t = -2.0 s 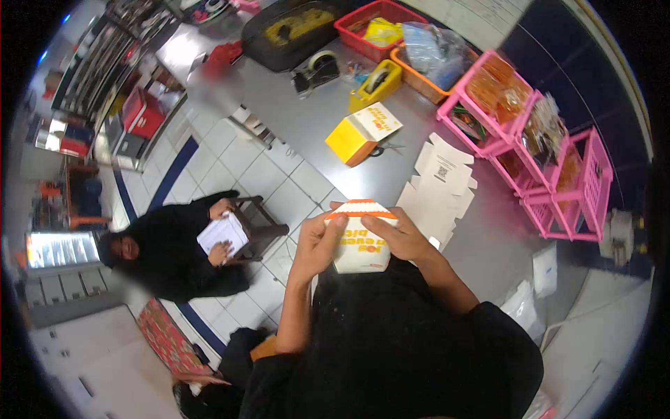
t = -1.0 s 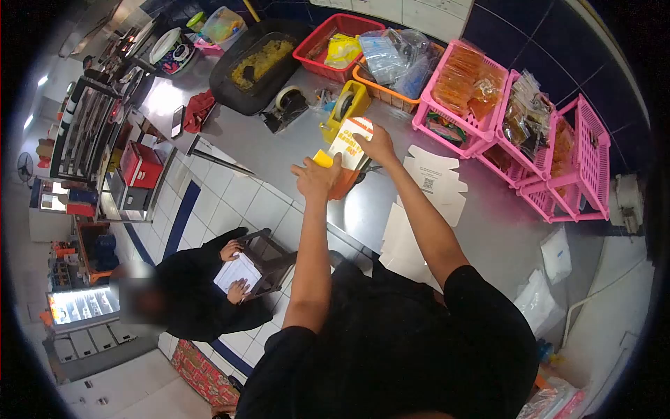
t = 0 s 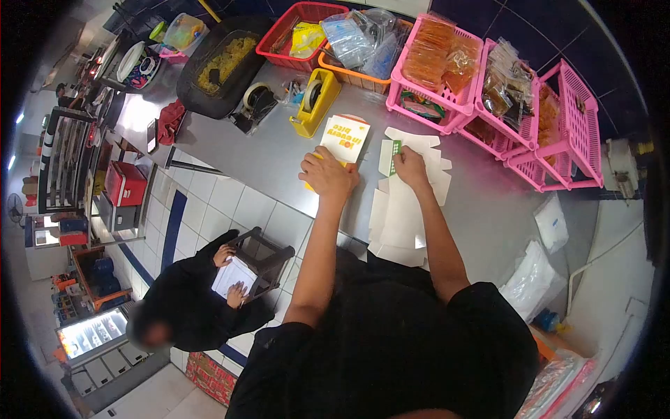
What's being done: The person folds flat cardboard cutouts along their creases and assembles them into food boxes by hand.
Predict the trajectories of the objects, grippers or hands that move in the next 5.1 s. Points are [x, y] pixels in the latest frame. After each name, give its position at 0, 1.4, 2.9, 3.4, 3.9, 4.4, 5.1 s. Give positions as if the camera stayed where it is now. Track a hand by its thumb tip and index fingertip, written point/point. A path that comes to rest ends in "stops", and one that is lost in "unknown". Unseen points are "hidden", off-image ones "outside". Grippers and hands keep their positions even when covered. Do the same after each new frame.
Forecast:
printed cardboard food box cutout: [406, 197] [388, 232] [383, 229] [387, 216] [387, 214] [394, 240] [381, 244]
left hand: [351, 167]/[318, 151] [362, 194]/[363, 187] [368, 221]/[368, 208] [366, 251]/[361, 232] [348, 247]/[347, 240] [355, 240]/[357, 235] [340, 237]/[330, 231]
right hand: [395, 154]/[399, 156] [394, 166]/[388, 160] [376, 212]/[373, 202] [418, 175]/[410, 173] [382, 220]/[377, 212] [374, 236]/[376, 215] [367, 252]/[365, 235]

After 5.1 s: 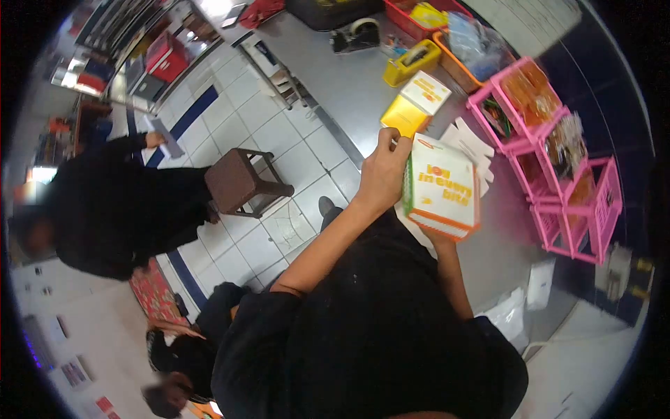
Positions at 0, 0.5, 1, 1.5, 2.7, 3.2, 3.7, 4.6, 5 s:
folded printed food box: [416, 104] [416, 104] [416, 104] [416, 104] [416, 104] [425, 110] [408, 108] outside outside
printed cardboard food box cutout: [442, 186] [441, 192] [456, 209] [462, 214] [355, 124] [412, 81] [424, 76] outside outside
stack of flat cardboard cutouts: [468, 149] [468, 149] [468, 149] [468, 149] [459, 175] [444, 144] [367, 63] outside outside
left hand: [408, 161]/[406, 149] [396, 166]/[393, 158] [413, 183]/[416, 174] [421, 186]/[426, 179] [364, 122]/[362, 106] [423, 92]/[426, 94] [418, 79]/[422, 83] outside outside
right hand: [412, 196]/[421, 178] [405, 193]/[417, 167] [462, 206]/[443, 181] [476, 208]/[452, 183] [455, 179]/[487, 197] [463, 177]/[479, 183] [450, 131]/[482, 130] outside outside

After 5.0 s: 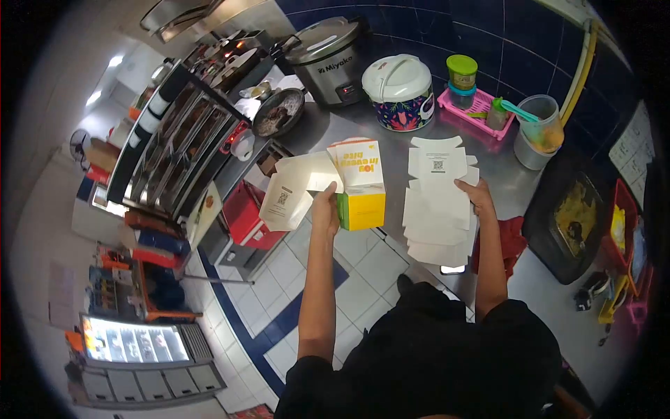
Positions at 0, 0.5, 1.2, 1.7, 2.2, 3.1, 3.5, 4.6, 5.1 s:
folded printed food box: [359, 184] [370, 160] [341, 150] stops
printed cardboard food box cutout: [301, 191] [339, 141] [351, 129] [358, 129] [341, 108] [335, 84] [337, 85] [344, 80] [367, 112]
stack of flat cardboard cutouts: [440, 201] [425, 159] [411, 125] stops
left hand: [333, 183]/[336, 177] [359, 155]/[363, 157] [348, 132]/[351, 134] [346, 126]/[347, 129] [341, 116]/[347, 113] [350, 92]/[354, 87] [354, 99]/[358, 95] [353, 98]/[357, 95] [340, 136]/[353, 121]
right hand: [455, 182]/[458, 173] [450, 168]/[464, 169] [436, 235]/[459, 237] [426, 214]/[449, 219] [360, 122]/[365, 110] [353, 96]/[357, 95] [349, 94]/[352, 94] [348, 99]/[356, 98] [370, 119]/[387, 118]

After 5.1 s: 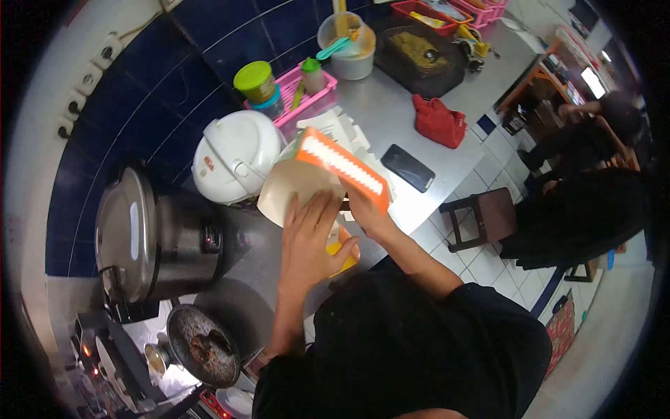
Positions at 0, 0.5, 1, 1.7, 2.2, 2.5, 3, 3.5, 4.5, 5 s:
printed cardboard food box cutout: [322, 183] [349, 155] [311, 202] [287, 220] [281, 217] [284, 212] [300, 196] [297, 193] [282, 199] [276, 199]
left hand: [350, 235]/[339, 205] [307, 197]/[305, 189] [333, 218]/[336, 212] [314, 203]/[308, 191] [324, 202]/[320, 190] [322, 204]/[320, 188] [337, 208]/[339, 202] [303, 229]/[299, 196] [289, 201]/[285, 189] [294, 197]/[288, 186]
right hand: [337, 182]/[333, 164] [357, 159]/[345, 156] [332, 199]/[335, 180] [335, 195]/[334, 189] [336, 196]/[333, 190] [337, 198]/[338, 196] [332, 191]/[337, 160] [350, 186]/[353, 161] [310, 198]/[305, 189] [312, 197]/[310, 190]

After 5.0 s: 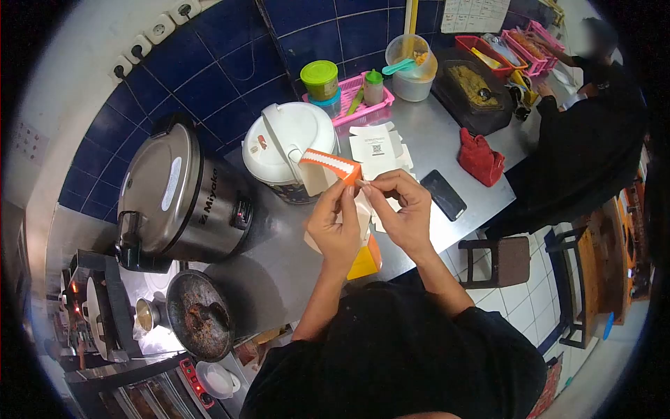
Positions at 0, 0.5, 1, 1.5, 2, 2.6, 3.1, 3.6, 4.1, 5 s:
printed cardboard food box cutout: [333, 186] [334, 186] [339, 190] [372, 249] [359, 247] [349, 235] [343, 234] [347, 234] [335, 238] [330, 241]
printed cardboard food box cutout: hidden hidden hidden hidden hidden hidden hidden hidden [384, 173] [389, 205]
left hand: [349, 190]/[347, 178] [356, 192]/[349, 178] [353, 202]/[344, 187] [355, 247]/[353, 238] [353, 273]/[329, 253] [364, 270]/[346, 276] [337, 258]/[332, 266] [379, 257]/[340, 249] [355, 250]/[329, 225] [385, 229]/[366, 220]
right hand: [367, 193]/[367, 186] [367, 191]/[366, 187] [367, 201]/[366, 196] [383, 232]/[376, 225] [380, 216]/[370, 212] [339, 204]/[336, 204] [333, 206]/[337, 195] [332, 211]/[337, 199] [392, 173]/[403, 158] [392, 194]/[401, 178]

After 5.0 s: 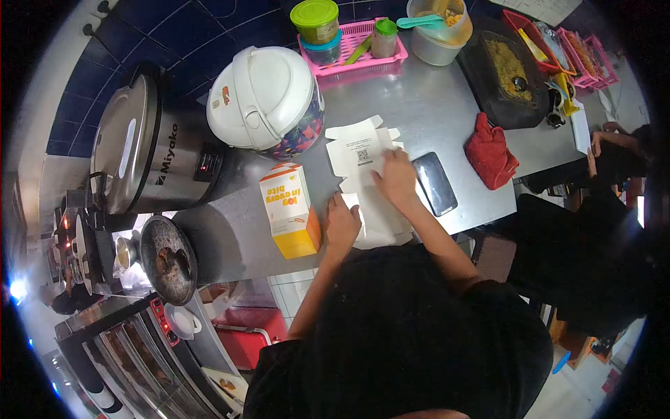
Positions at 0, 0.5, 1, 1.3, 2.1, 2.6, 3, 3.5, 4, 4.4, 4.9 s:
printed cardboard food box cutout: [366, 183] [370, 189] [380, 202] [375, 201] [370, 199] [376, 192] [385, 168] [406, 145] [411, 170] [413, 176] [417, 180]
left hand: [356, 207]/[337, 193] [349, 197]/[330, 175] [368, 171]/[360, 150] [345, 166]/[345, 159] [344, 170]/[346, 164] [361, 174]/[359, 153] [380, 208]/[373, 186] [365, 193]/[362, 181] [350, 174]/[353, 168] [360, 178]/[364, 172] [368, 180]/[369, 173]
right hand: [373, 171]/[387, 156] [351, 158]/[358, 159] [359, 130]/[373, 121] [373, 136]/[366, 128] [359, 167]/[356, 158] [368, 169]/[363, 156] [405, 136]/[399, 142] [404, 169]/[400, 170] [387, 175]/[386, 161] [383, 179]/[384, 165] [382, 182]/[383, 167]

